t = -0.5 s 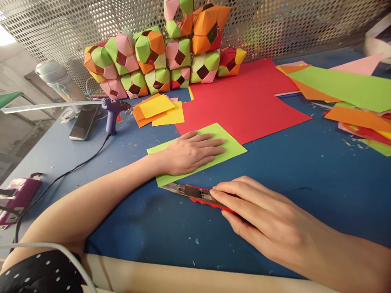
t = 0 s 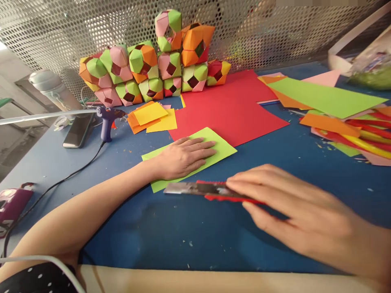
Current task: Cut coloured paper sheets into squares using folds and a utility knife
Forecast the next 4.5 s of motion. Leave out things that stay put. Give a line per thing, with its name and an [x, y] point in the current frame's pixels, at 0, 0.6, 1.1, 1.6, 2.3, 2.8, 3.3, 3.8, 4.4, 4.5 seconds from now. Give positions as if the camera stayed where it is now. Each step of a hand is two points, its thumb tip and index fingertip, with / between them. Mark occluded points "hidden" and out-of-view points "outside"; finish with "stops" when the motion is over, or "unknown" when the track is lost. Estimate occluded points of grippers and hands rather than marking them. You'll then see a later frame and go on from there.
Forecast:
red utility knife: [214, 191] [261, 127] [291, 129] stops
light green paper rectangle: [195, 156] [189, 156] [195, 134] [204, 125] [216, 136] [288, 84] [225, 148] [230, 179] [244, 193] [237, 186]
light green paper with creased corner: hidden hidden hidden hidden [178, 180] [203, 141] [174, 135] stops
left hand: [204, 163]/[216, 154] [203, 159]/[198, 159] [193, 155]/[198, 145] [179, 128]/[176, 113] [200, 140]/[185, 140] [203, 165]/[203, 150] [193, 135]/[190, 129] [197, 162]/[204, 166] [203, 184]/[213, 175] [203, 177]/[210, 170]
right hand: [249, 198]/[228, 188] [271, 131]/[262, 128] [228, 135]/[223, 132] [259, 108]/[253, 114] [249, 119]/[243, 131] [306, 85]/[312, 87] [240, 138]/[242, 139] [242, 160]/[243, 160] [265, 183]/[240, 183] [266, 180]/[243, 176]

